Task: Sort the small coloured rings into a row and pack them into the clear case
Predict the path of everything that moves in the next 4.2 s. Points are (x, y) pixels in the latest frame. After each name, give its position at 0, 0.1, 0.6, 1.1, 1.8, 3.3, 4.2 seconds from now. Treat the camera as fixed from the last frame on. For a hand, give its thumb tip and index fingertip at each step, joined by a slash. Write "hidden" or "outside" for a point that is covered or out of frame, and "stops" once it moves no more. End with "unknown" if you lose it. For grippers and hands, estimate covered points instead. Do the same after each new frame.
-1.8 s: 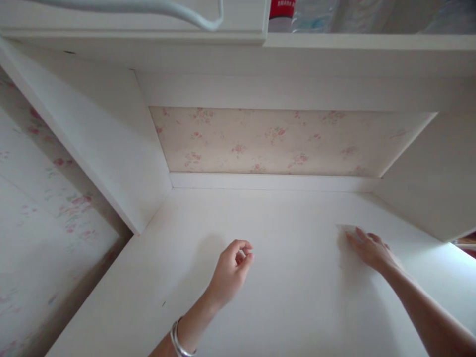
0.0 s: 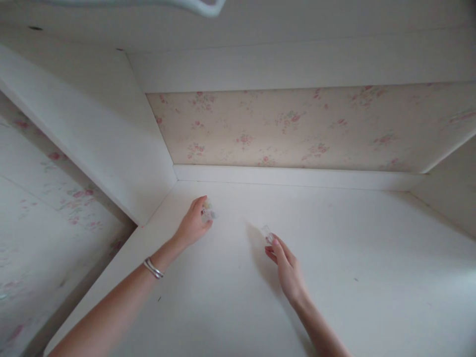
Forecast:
clear plastic case base: (207, 212) (203, 208) (209, 216) (217, 225) (245, 254) (244, 265) (244, 265)
clear plastic case lid: (267, 235) (266, 235) (263, 238) (258, 242) (250, 248) (246, 260) (245, 264)
left hand: (211, 219)/(208, 198) (203, 213)/(205, 193) (194, 205)/(203, 191) (227, 232)/(212, 208) (244, 263)/(241, 237) (237, 245)/(242, 245) (235, 243)/(240, 241)
right hand: (276, 242)/(269, 235) (273, 243)/(268, 236) (271, 243)/(269, 234) (258, 253)/(264, 234) (246, 261)/(253, 239) (251, 259)/(251, 243) (247, 278)/(251, 242)

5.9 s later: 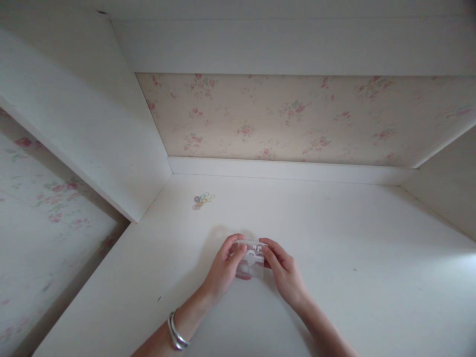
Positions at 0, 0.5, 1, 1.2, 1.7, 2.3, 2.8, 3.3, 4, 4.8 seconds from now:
clear plastic case base: (251, 261) (249, 249) (254, 241) (254, 245) (256, 268) (262, 250) (362, 234) (367, 232) stops
clear plastic case lid: (251, 258) (249, 247) (255, 239) (255, 243) (256, 264) (262, 249) (362, 232) (367, 230) stops
left hand: (245, 244)/(244, 237) (245, 243)/(246, 236) (250, 250)/(251, 259) (252, 252)/(253, 250) (254, 256)/(256, 262) (246, 245)/(251, 260) (249, 250)/(253, 261) (250, 251)/(249, 265) (251, 254)/(246, 269) (251, 254)/(245, 270)
right hand: (265, 248)/(258, 243) (262, 250)/(255, 237) (260, 254)/(254, 238) (260, 258)/(256, 239) (265, 249)/(258, 257) (274, 245)/(267, 239) (373, 231)/(373, 234) (383, 229)/(383, 232) (251, 256)/(253, 272) (251, 256)/(253, 273)

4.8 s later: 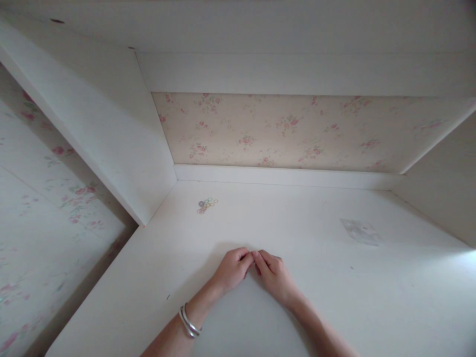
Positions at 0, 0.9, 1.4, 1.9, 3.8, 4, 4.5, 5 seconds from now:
left hand: (254, 252)/(250, 267) (255, 253)/(252, 268) (218, 213)/(218, 208) (221, 202)/(217, 199) (241, 234)/(245, 237) (241, 234)/(245, 237) unknown
right hand: (255, 254)/(257, 270) (256, 254)/(257, 270) (257, 253)/(252, 267) (258, 254)/(255, 270) (249, 225)/(245, 220) (248, 224)/(244, 222) (250, 224)/(248, 225) (253, 222)/(249, 222)

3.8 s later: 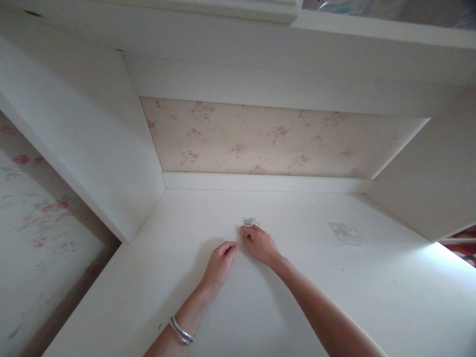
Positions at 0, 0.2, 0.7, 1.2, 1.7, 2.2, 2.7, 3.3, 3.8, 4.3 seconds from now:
small pink ring: hidden hidden hidden hidden (256, 233) (245, 250) (247, 266) (246, 274) stops
right hand: (245, 235)/(240, 230) (243, 233)/(239, 232) (246, 234)/(243, 234) (248, 231)/(244, 231) (259, 236)/(254, 235) (252, 254)/(245, 254) (260, 246)/(255, 243) (253, 250)/(249, 242) (254, 246)/(250, 248) (255, 259)/(252, 265)

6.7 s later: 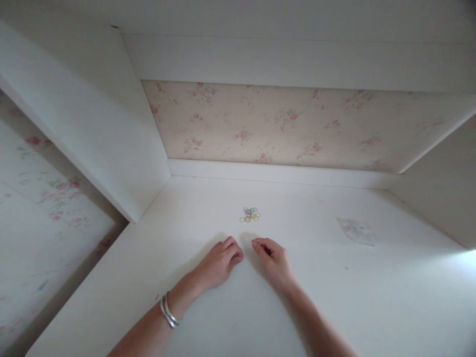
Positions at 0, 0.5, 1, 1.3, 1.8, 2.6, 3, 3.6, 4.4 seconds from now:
small pink ring: (242, 219) (242, 219) (242, 219) (242, 219) (239, 220) (237, 254) stops
left hand: (241, 257)/(241, 261) (242, 259)/(242, 262) (239, 258)/(240, 264) (239, 257)/(240, 264) (238, 256)/(239, 262) (230, 235)/(232, 241) (230, 235)/(232, 241) (234, 235)/(235, 240) (251, 221)/(250, 222)
right hand: (255, 243)/(251, 246) (254, 244)/(250, 246) (253, 244)/(250, 247) (253, 242)/(249, 240) (243, 224)/(239, 224) (246, 253)/(240, 254) (241, 257)/(236, 257) (249, 252)/(242, 252) (263, 238)/(257, 237)

